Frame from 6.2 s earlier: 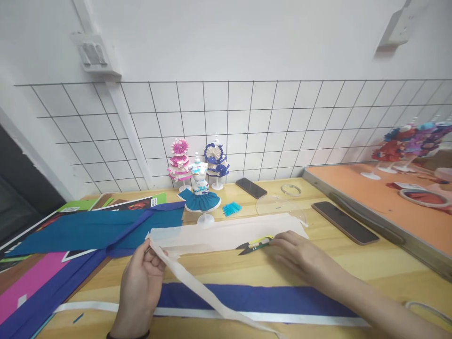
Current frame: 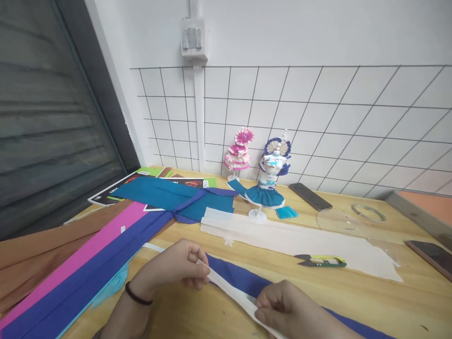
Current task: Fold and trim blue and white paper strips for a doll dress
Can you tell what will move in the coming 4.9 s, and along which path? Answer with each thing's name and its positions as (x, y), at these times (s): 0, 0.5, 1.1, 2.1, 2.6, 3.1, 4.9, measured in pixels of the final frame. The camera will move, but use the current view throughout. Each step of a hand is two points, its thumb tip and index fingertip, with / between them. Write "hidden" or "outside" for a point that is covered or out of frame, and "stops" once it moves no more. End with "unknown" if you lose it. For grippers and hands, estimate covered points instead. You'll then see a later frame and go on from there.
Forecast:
narrow white fabric strip: (244, 300) (221, 307) (209, 315) (221, 318) (231, 322) (234, 321) (236, 294)
white tape backing strip: (251, 299) (251, 299) (166, 251) hidden hidden (373, 312) (373, 312)
left hand: (211, 271)/(206, 272) (188, 287)/(189, 288) (184, 302)/(191, 311) (194, 294)/(195, 296) (202, 290)/(200, 295) (205, 289)/(205, 293) (202, 274)/(195, 277)

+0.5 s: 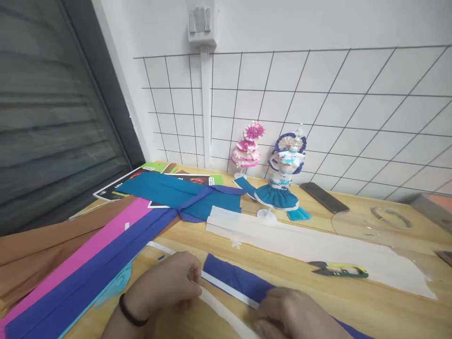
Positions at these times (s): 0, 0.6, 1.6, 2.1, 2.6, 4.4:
narrow white fabric strip: (230, 317) (216, 325) (229, 329) (241, 334) (244, 334) (245, 302)
white tape backing strip: (230, 290) (170, 252) hidden hidden (410, 338) (410, 338)
left hand: (193, 292)/(195, 294) (190, 309)/(197, 320) (200, 300)/(201, 302) (208, 297)/(207, 301) (212, 296)/(212, 300) (208, 278)/(201, 281)

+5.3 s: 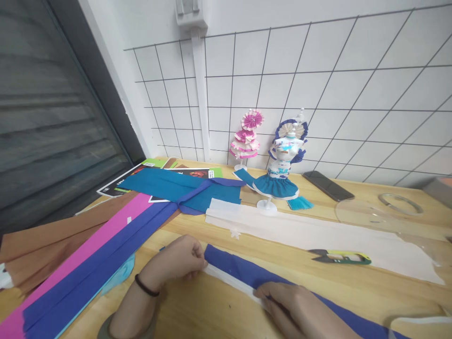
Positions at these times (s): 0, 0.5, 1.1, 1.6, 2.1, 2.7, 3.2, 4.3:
narrow white fabric strip: (246, 289) (245, 289) (246, 289) (246, 289) (245, 290) (248, 291) (258, 297) (269, 302)
left hand: (204, 265)/(199, 270) (204, 264)/(198, 269) (202, 265)/(199, 269) (203, 264)/(199, 268) (201, 262)/(194, 254) (233, 267)/(230, 267) (247, 284)/(242, 283) (254, 286)/(243, 282)
right hand: (265, 299)/(258, 313) (265, 300)/(253, 311) (265, 297)/(252, 307) (266, 297)/(256, 312) (266, 297)/(255, 311) (268, 300)/(258, 318) (276, 301)/(264, 301) (290, 306)/(301, 334)

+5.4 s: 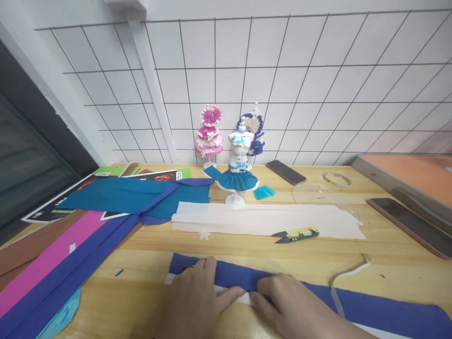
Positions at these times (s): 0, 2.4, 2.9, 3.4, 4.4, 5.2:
narrow white fabric strip: (246, 299) (286, 312) (289, 312) (295, 314) (278, 307) (277, 304)
white tape backing strip: (334, 280) hidden hidden hidden (410, 303) (410, 303)
left hand: (232, 287)/(216, 280) (238, 294)/(241, 300) (238, 292)/(242, 299) (239, 293)/(243, 301) (237, 293)/(241, 299) (238, 293)/(242, 297)

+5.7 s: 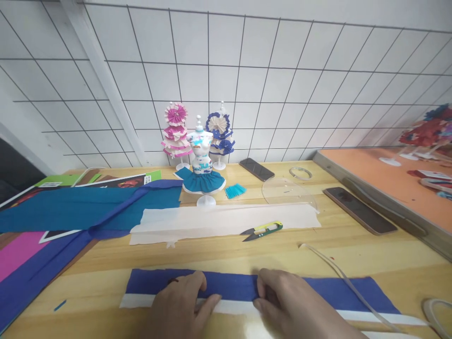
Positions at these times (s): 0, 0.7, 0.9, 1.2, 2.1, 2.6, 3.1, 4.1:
narrow white fabric strip: (242, 307) (253, 310) (253, 310) (246, 308) (244, 309) (257, 311) (268, 322) (280, 322)
blue fabric strip with taped edge: (246, 287) (255, 290) (256, 292) (256, 295) (253, 296) (262, 291) (279, 290) (279, 290)
left hand: (207, 293)/(204, 298) (235, 295)/(212, 284) (238, 295)/(213, 282) (211, 288)/(192, 281) (194, 285)/(193, 293) (241, 304)/(252, 308) (249, 305)/(254, 310) (249, 301)/(256, 303)
right hand: (268, 302)/(270, 306) (268, 302)/(268, 306) (269, 303)/(269, 307) (266, 301)/(268, 306) (268, 303)/(270, 310) (273, 305)/(269, 309) outside unknown

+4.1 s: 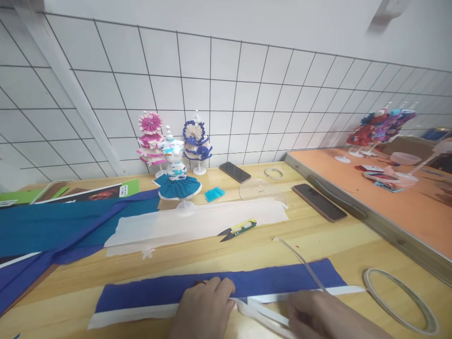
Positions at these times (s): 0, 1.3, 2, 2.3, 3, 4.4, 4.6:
narrow white fabric strip: (251, 313) (255, 306) (256, 304) (255, 304) (284, 312) (269, 301) (270, 302)
blue fabric strip with taped edge: (240, 283) (240, 283) (240, 283) (240, 283) (240, 283) (262, 274) (263, 274)
left hand: (223, 299)/(231, 299) (226, 298)/(230, 298) (224, 300)/(229, 302) (225, 304)/(231, 307) (274, 306)/(285, 315) (253, 303)/(257, 305) (254, 306)/(257, 303)

